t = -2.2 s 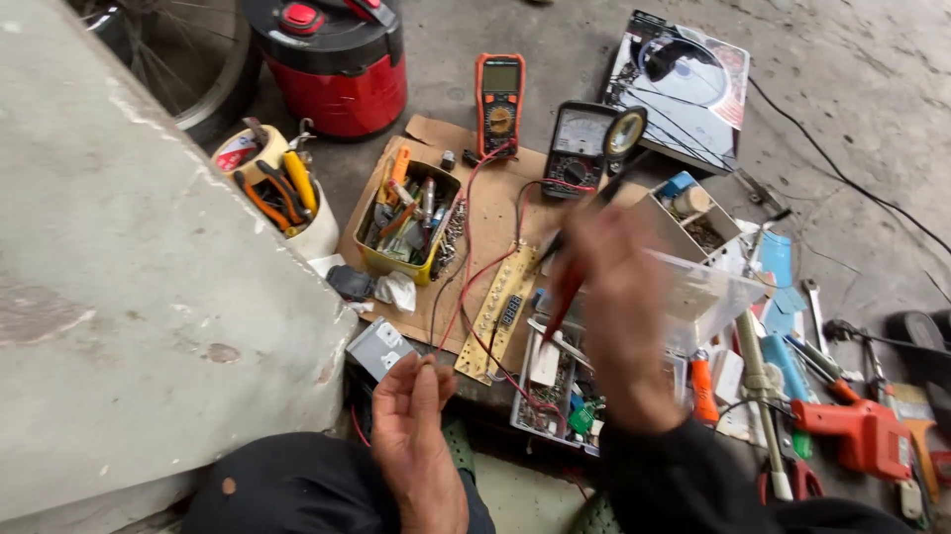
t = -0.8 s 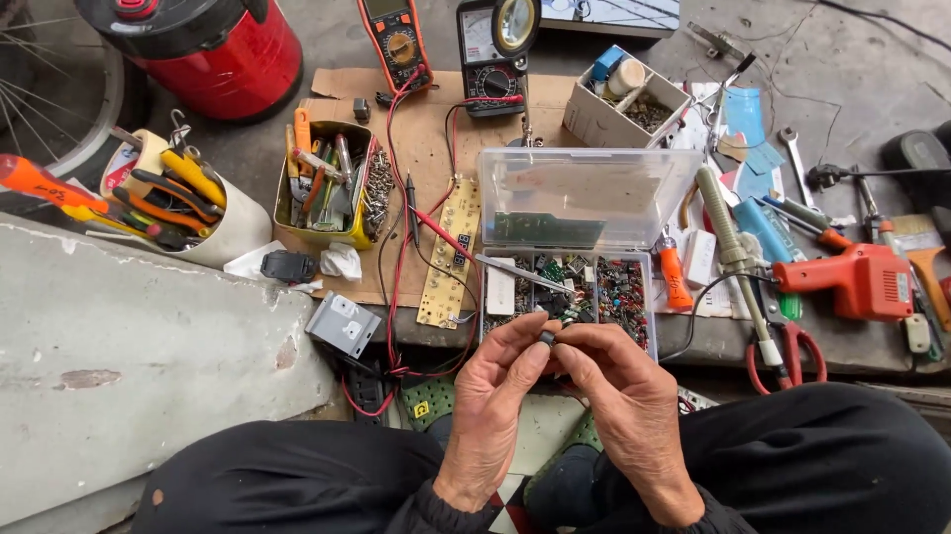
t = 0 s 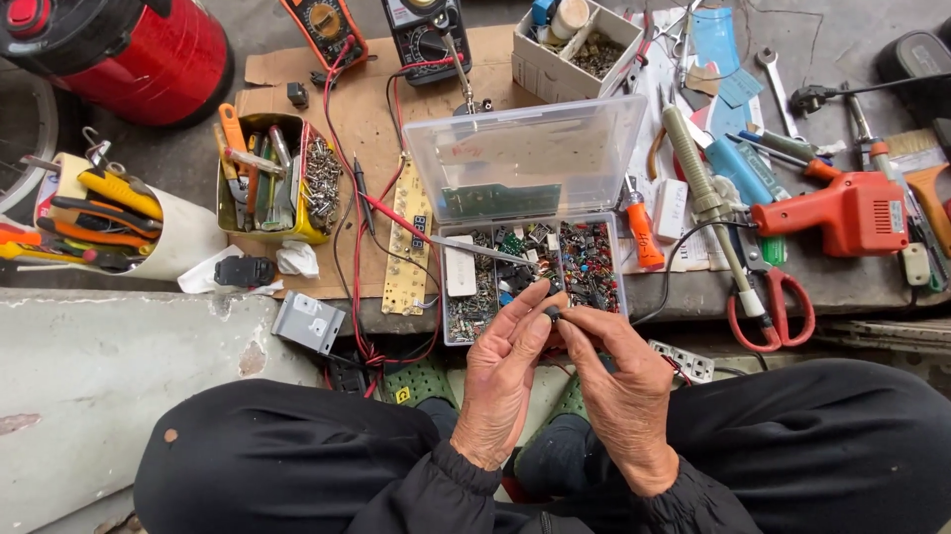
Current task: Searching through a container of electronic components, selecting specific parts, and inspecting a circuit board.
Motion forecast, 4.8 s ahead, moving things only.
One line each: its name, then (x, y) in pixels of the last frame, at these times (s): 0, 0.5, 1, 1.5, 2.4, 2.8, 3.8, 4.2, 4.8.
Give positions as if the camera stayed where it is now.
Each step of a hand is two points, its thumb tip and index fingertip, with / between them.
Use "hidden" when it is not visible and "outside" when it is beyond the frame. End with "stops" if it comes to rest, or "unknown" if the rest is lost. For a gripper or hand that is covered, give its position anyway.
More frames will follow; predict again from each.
small black electronic component: (551, 313) (542, 317) (540, 317) (537, 315) (541, 307) (544, 307) (527, 282) (501, 253) (432, 301)
red soldering gun: (847, 214) (847, 214) (847, 214) (847, 214) (847, 214) (847, 214) (856, 219) outside (667, 364)
left hand: (543, 328)/(547, 286) (535, 332)/(538, 291) (532, 333)/(538, 294) (524, 327)/(534, 304) (529, 310)/(535, 298) (524, 325)/(533, 308) (514, 299)/(520, 278) (488, 271)/(501, 244) (421, 315)/(430, 282)
right hand: (561, 338)/(563, 314) (551, 338)/(552, 317) (548, 340)/(549, 319) (546, 340)/(541, 319) (549, 321)/(542, 309) (543, 325)/(541, 322) (836, 195)/(818, 206) outside (589, 398)/(590, 387)

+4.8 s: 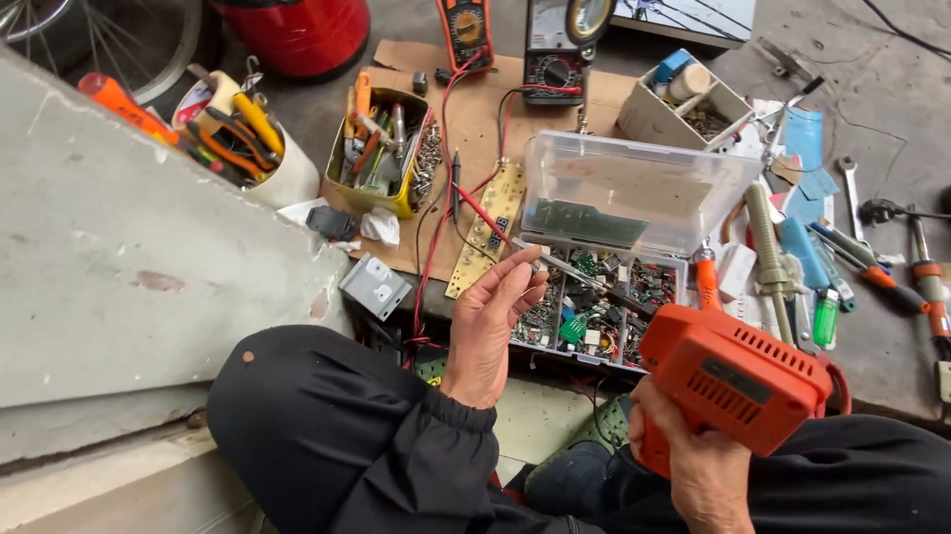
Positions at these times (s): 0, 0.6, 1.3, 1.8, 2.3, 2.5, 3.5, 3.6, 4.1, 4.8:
small black electronic component: (535, 267) (521, 265) hidden hidden hidden hidden (499, 250) (500, 251) (511, 247) (522, 278)
red soldering gun: (728, 378) (688, 362) (688, 355) (684, 358) (680, 356) (680, 356) (690, 359) (693, 360) (720, 354) (920, 366)
left hand: (526, 274)/(534, 252) (511, 272)/(522, 251) (514, 268)/(525, 248) (514, 272)/(526, 252) (515, 275)/(527, 254) (516, 275)/(526, 254) (491, 256)/(499, 236) (493, 256)/(501, 236) (500, 254)/(511, 233) (513, 279)/(523, 265)
right hand: (650, 390)/(651, 383) (613, 380)/(616, 372) (612, 377)/(623, 353) (608, 376)/(619, 352) (609, 378)/(618, 356) (608, 377)/(618, 353) (629, 379)/(635, 367) (628, 380)/(626, 384) (646, 378)/(655, 367) (927, 365)/(879, 362)

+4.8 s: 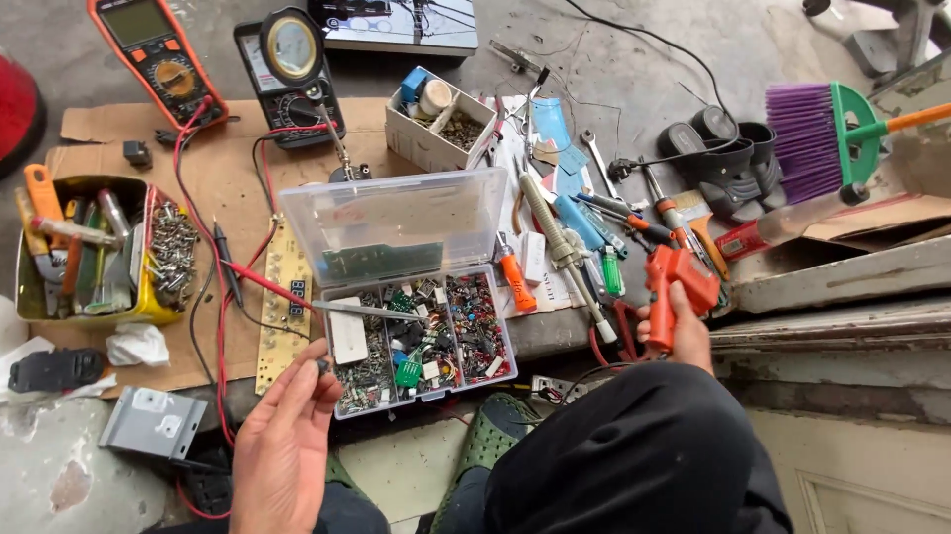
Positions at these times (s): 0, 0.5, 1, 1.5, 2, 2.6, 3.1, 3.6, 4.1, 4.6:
small black electronic component: (321, 366) (345, 361) (334, 365) (227, 371) outside (171, 337) (369, 229) (441, 159) (395, 184) (392, 193)
red soldering gun: (679, 286) (667, 299) stops
left hand: (307, 376)/(320, 348) (329, 368)/(343, 348) (321, 374)/(333, 352) (215, 385)/(213, 356) outside (154, 348)/(149, 321) (357, 237)/(349, 202) (430, 154)/(433, 138) (378, 179)/(393, 168) (377, 191)/(389, 178)
right hand: (682, 287)/(655, 292) (669, 300)/(648, 304) (658, 302)/(643, 307) (633, 316)/(632, 314) (559, 331)/(554, 313) (629, 426)/(635, 401) (604, 433)/(594, 436) (683, 412)/(652, 392) (514, 211)/(513, 209) (498, 163)/(511, 169)

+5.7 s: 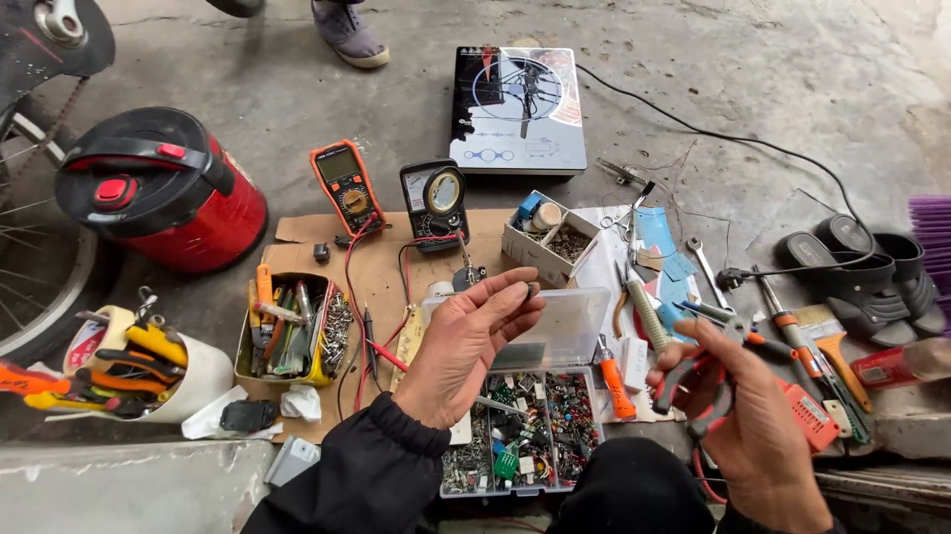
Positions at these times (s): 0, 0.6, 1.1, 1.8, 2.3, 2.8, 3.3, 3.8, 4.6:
small black electronic component: (530, 289) (450, 356) (436, 372) (445, 373) (445, 375) stops
red-handled needle-nose pliers: (698, 371) (626, 496) (520, 473) (501, 466) (503, 465) stops
left hand: (516, 292)/(532, 276) (434, 366)/(453, 335) (422, 390)/(435, 346) (428, 392)/(440, 357) stops
right hand: (713, 323)/(679, 324) (577, 532)/(547, 489) (506, 506)/(483, 495) (491, 488)/(467, 508) (490, 491)/(472, 511) (498, 486)/(482, 508) (494, 498)/(467, 503) (497, 492)/(475, 506) (503, 491)/(488, 527)

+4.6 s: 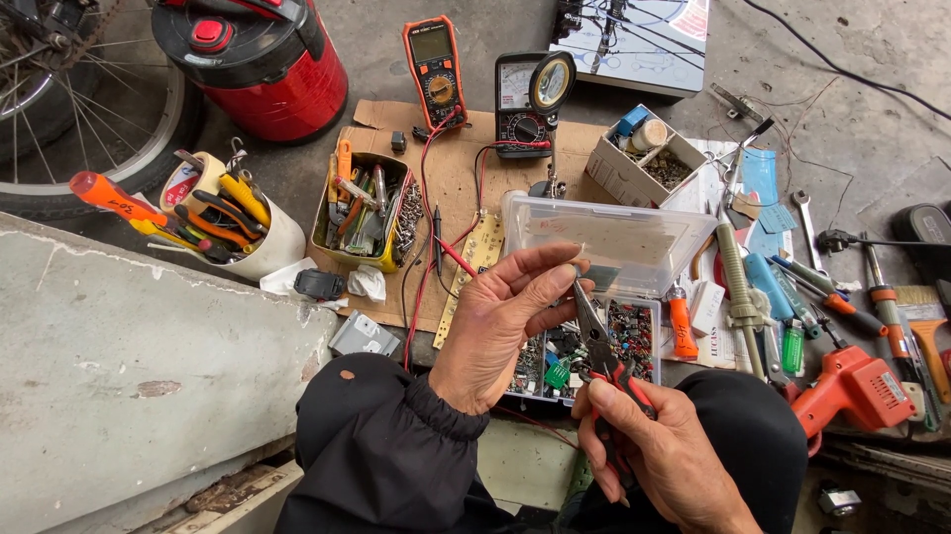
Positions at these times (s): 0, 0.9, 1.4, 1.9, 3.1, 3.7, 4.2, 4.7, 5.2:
left hand: (561, 279)/(572, 251) (565, 281)/(578, 250) (566, 283)/(581, 249) (568, 284)/(582, 251) (566, 277)/(580, 262) (556, 275)/(563, 274) (563, 280)/(568, 272) (564, 280)/(577, 271) (568, 282)/(581, 273)
right hand: (602, 386)/(578, 415) (609, 389)/(565, 412) (612, 389)/(573, 414) (612, 388)/(581, 418) (609, 385)/(565, 403) (616, 389)/(572, 409) stops

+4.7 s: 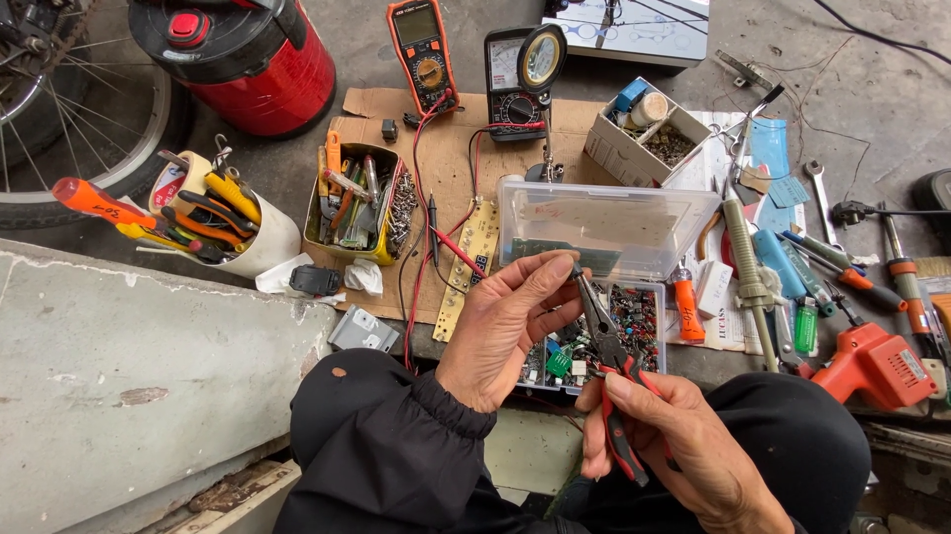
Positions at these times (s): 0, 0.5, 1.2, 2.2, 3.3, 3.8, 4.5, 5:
small black electronic component: (575, 270) (577, 272) (569, 273) (437, 159) (360, 135) (366, 143) (330, 141) (223, 183)
red-handled needle-nose pliers: (614, 363) (617, 365) (606, 362) (727, 324) stops
clear plastic component box with hinged lid: (591, 309) (591, 309) (591, 309) (591, 309) (569, 337) (572, 341) (564, 322) (584, 318)
left hand: (554, 270)/(569, 259) (559, 271)/(573, 261) (549, 273)/(563, 263) (421, 171)/(429, 148) (334, 139)/(355, 128) (340, 130)/(362, 149) (299, 139)/(326, 151) (202, 186)/(222, 175)
right hand: (618, 376)/(583, 406) (620, 376)/(591, 410) (613, 375)/(598, 415) (745, 247)/(761, 229) (671, 267)/(660, 284) (674, 273)/(664, 299) (716, 265)/(702, 298) (730, 263)/(711, 241)

